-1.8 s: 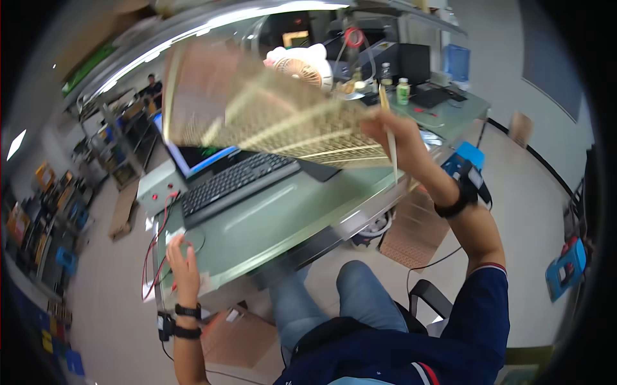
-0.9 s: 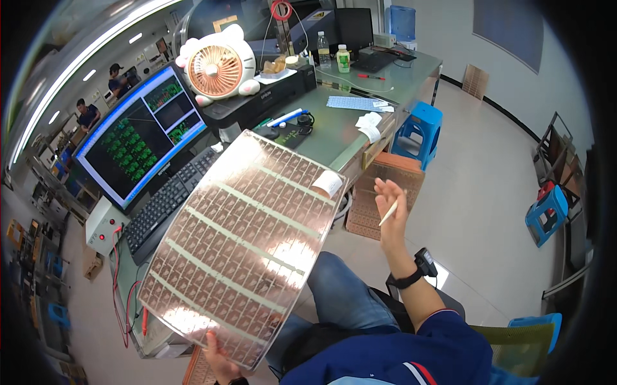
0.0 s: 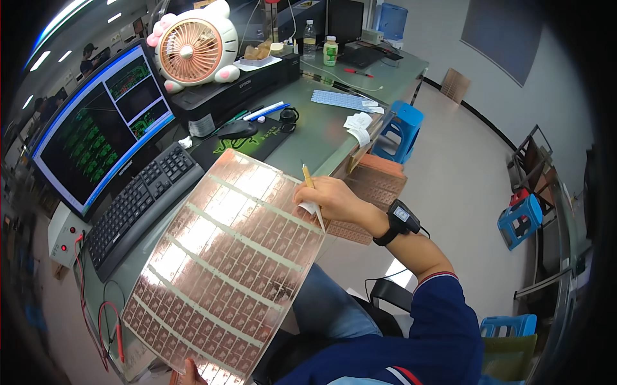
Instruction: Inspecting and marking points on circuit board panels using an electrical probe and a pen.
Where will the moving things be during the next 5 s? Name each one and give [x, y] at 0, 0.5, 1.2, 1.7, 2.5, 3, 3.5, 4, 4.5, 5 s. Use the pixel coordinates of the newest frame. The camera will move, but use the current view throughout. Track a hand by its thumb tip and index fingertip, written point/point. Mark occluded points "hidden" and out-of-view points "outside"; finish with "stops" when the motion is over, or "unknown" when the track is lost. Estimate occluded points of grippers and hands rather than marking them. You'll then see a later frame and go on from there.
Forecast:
copper circuit board panel: [227, 265] [233, 268] [226, 270] [228, 191] [420, 192] [371, 210] [359, 204] [361, 199] stops
white and yellow pen: [312, 194] [367, 131] [365, 137] [372, 115] [507, 160] [398, 189] [368, 166] [375, 186] [346, 170] [306, 180]
white paper label: [308, 207] [356, 129] [354, 125] [357, 127] [362, 130] stops
left hand: [189, 360]/[195, 351] [183, 364]/[191, 357] [178, 364]/[192, 357] [162, 332]/[162, 324] [200, 278]/[201, 268] [203, 278]/[204, 270] [205, 282]/[205, 273] [208, 282]/[207, 273] [213, 269]/[200, 251] [211, 271]/[198, 252]
right hand: [306, 209]/[304, 201] [352, 128]/[351, 123] [353, 145]/[358, 129] [354, 105]/[345, 108] [494, 144]/[494, 148] [396, 188]/[394, 186] [365, 176]/[364, 175] [372, 183]/[374, 181] [336, 155]/[335, 148] [298, 171]/[296, 166]

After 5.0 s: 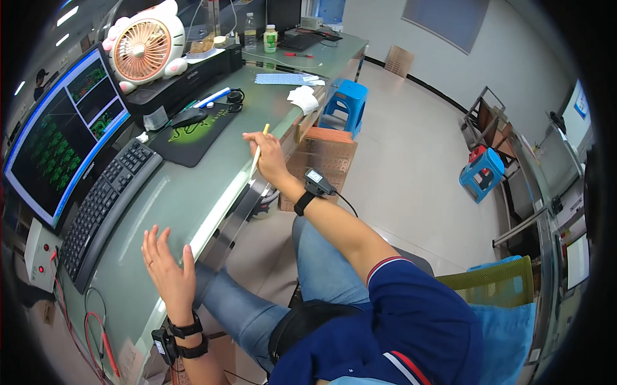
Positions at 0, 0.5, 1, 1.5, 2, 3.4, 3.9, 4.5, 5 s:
copper circuit board panel: [217, 356] [217, 356] [217, 356] [217, 356] [217, 356] [217, 356] [190, 383] stops
white and yellow pen: [258, 150] [258, 150] [260, 151] [262, 150] [257, 152] [227, 168] [221, 175] [222, 181] [223, 181]
left hand: [183, 249]/[167, 231] [187, 250]/[171, 231] [187, 250]/[171, 231] [189, 247]/[172, 230] [185, 251]/[170, 233] outside [205, 383]/[183, 384] outside outside
right hand: [250, 143]/[248, 138] [251, 143]/[248, 138] [252, 144]/[247, 138] [255, 143]/[251, 139] [252, 148]/[246, 139] [211, 162]/[202, 157] [205, 171]/[196, 167] stops

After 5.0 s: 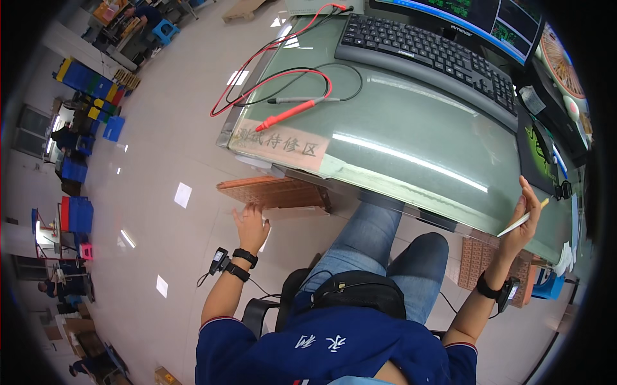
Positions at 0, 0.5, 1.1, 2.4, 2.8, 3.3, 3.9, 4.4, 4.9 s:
copper circuit board panel: [277, 197] [265, 223] outside [528, 190] [532, 211] [513, 214] [524, 184] [541, 185] [496, 212]
white and yellow pen: [522, 219] [482, 226] [386, 260] [495, 307] [492, 310] [507, 308] [555, 293] hidden [572, 180]
red test probe with leads: [285, 115] [285, 115] [285, 115] [285, 115] [285, 115] [285, 115] [285, 115] [296, 96] [231, 53]
left hand: [266, 223]/[263, 204] [228, 211]/[226, 209] unknown
right hand: [523, 197]/[524, 185] [466, 204]/[462, 191] [357, 229]/[359, 219] [509, 280]/[501, 266] [505, 280]/[497, 266] [522, 284]/[520, 263] [558, 265]/[559, 254] [585, 226]/[581, 225] [552, 156]/[549, 171]

